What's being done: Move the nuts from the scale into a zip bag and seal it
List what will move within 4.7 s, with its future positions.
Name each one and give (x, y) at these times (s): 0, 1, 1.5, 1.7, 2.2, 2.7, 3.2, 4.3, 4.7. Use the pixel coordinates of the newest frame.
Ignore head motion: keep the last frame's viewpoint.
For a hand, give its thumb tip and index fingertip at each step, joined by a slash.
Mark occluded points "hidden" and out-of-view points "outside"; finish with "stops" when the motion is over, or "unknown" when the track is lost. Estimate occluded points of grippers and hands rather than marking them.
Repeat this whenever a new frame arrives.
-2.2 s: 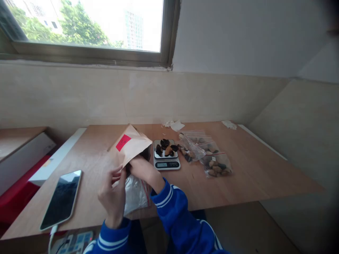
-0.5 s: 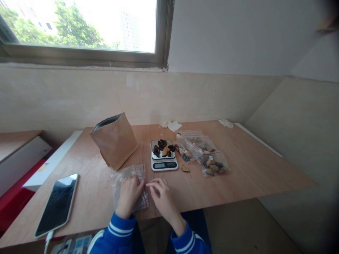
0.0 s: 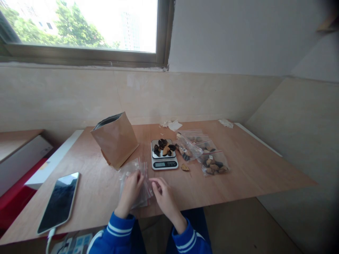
clear zip bag with red seal: (133, 181) (144, 157) (142, 160) (141, 160) (142, 161) (139, 160) stops
handful of dark and tan nuts: (168, 150) (168, 149) (171, 147) (173, 146) (152, 144) (143, 153) (145, 157) hidden hidden
handful of dark and tan nuts: (157, 150) (157, 150) (157, 150) (157, 150) (157, 150) (156, 150) (156, 150) (143, 151) hidden
left hand: (142, 174)/(142, 180) (140, 152)/(139, 159) (139, 155)/(138, 163) (138, 155)/(138, 162) (139, 155)/(139, 162) (136, 154)/(138, 161) (134, 154)/(137, 161) stops
right hand: (154, 182)/(148, 180) (166, 149)/(172, 144) (171, 149)/(173, 144) (172, 149)/(173, 144) (148, 149)/(148, 142) (141, 150)/(140, 154) (155, 151)/(153, 147) (140, 145)/(142, 145) (154, 138)/(153, 137)

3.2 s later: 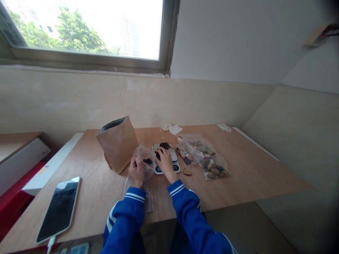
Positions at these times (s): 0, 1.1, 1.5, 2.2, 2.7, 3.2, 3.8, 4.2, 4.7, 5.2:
clear zip bag with red seal: (144, 164) (144, 164) (144, 162) (144, 162) (143, 163) (143, 165) (147, 165) (157, 162) (162, 167) (160, 172)
handful of dark and tan nuts: (158, 155) (146, 155) hidden hidden hidden hidden hidden hidden hidden hidden
handful of dark nuts: (165, 146) (165, 146) (160, 145) (171, 145) (148, 148) (139, 154) hidden hidden hidden hidden
left hand: (137, 158)/(140, 165) (137, 158)/(140, 165) (135, 159)/(139, 166) (136, 158)/(139, 166) (136, 158)/(139, 166) (132, 158)/(136, 165) (136, 160)/(140, 168) (150, 163)/(154, 166) (149, 159)/(150, 161) (147, 161)/(148, 162)
right hand: (156, 155)/(155, 152) (144, 149)/(145, 149) (157, 142)/(155, 141) (171, 146)/(169, 143) (145, 149)/(142, 144) (139, 153)/(132, 149) (165, 156)/(165, 145) (168, 158)/(159, 158) (178, 157)/(169, 159) (174, 163)/(167, 165)

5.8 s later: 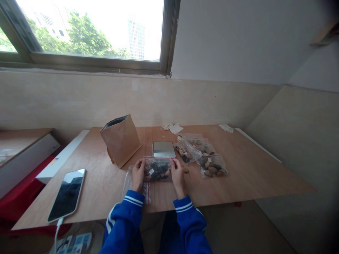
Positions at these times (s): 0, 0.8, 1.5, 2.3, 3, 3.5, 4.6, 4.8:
left hand: (146, 160)/(147, 161) (145, 160)/(147, 161) (148, 161)/(147, 163) (150, 162)/(150, 163) (149, 162)/(149, 163) (152, 163)/(152, 164) (155, 164)/(155, 165) (155, 164)/(155, 165)
right hand: (172, 161)/(169, 161) (175, 161)/(172, 163) (172, 161)/(170, 161) (169, 162)/(168, 162) (169, 162)/(168, 162) (166, 163)/(166, 162) (163, 165)/(162, 165) (163, 165)/(162, 165)

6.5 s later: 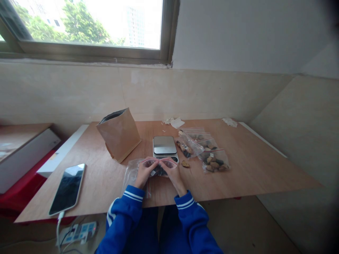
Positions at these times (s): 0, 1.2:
right hand: (160, 162)/(159, 162) (182, 156)/(175, 168)

